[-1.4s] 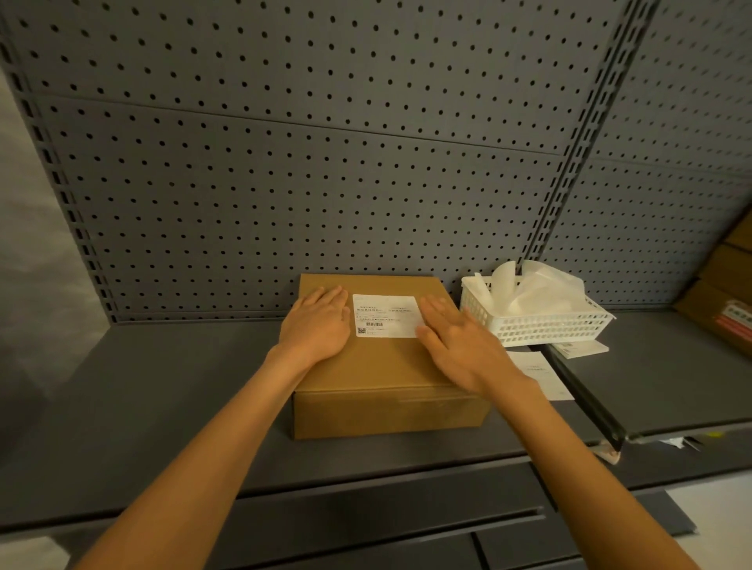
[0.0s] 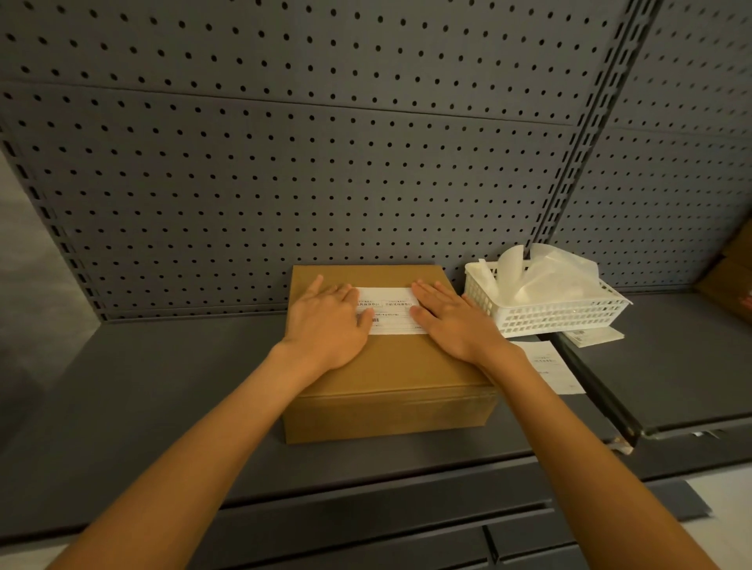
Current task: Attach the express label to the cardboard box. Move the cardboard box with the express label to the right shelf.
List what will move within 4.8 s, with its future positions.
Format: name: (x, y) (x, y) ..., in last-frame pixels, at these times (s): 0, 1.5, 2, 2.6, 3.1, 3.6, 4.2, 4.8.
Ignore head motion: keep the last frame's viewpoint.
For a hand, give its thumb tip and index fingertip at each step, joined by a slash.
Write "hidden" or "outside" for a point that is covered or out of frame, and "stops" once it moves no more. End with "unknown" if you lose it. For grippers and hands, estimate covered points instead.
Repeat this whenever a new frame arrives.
brown cardboard box with white express label: (383, 348) (474, 266) outside hidden hidden outside outside outside
left hand: (372, 305)/(356, 279) (388, 273)/(374, 237) outside unknown
right hand: (413, 305)/(412, 281) (589, 318)/(593, 276) outside unknown

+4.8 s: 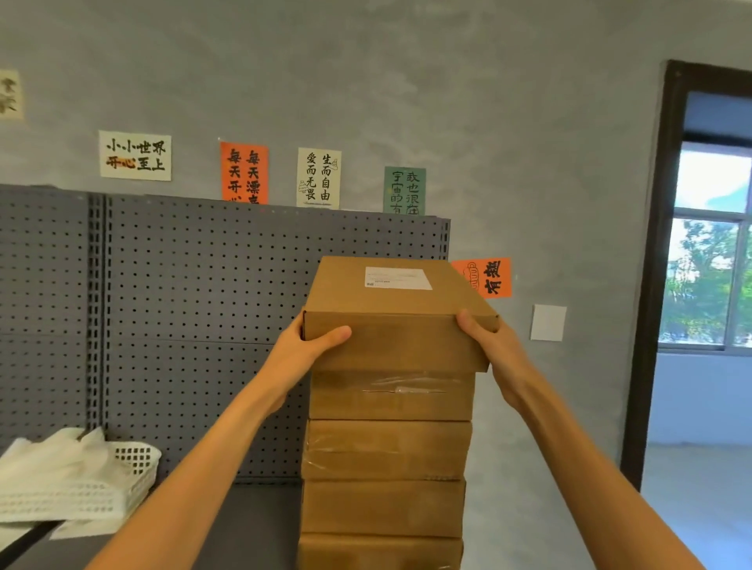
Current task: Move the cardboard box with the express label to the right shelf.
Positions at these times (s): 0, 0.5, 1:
left hand: (349, 326)/(335, 305) (351, 318)/(338, 316) (347, 317)/(334, 322)
right hand: (457, 311)/(461, 299) (445, 313)/(448, 311) (442, 312)/(447, 315)

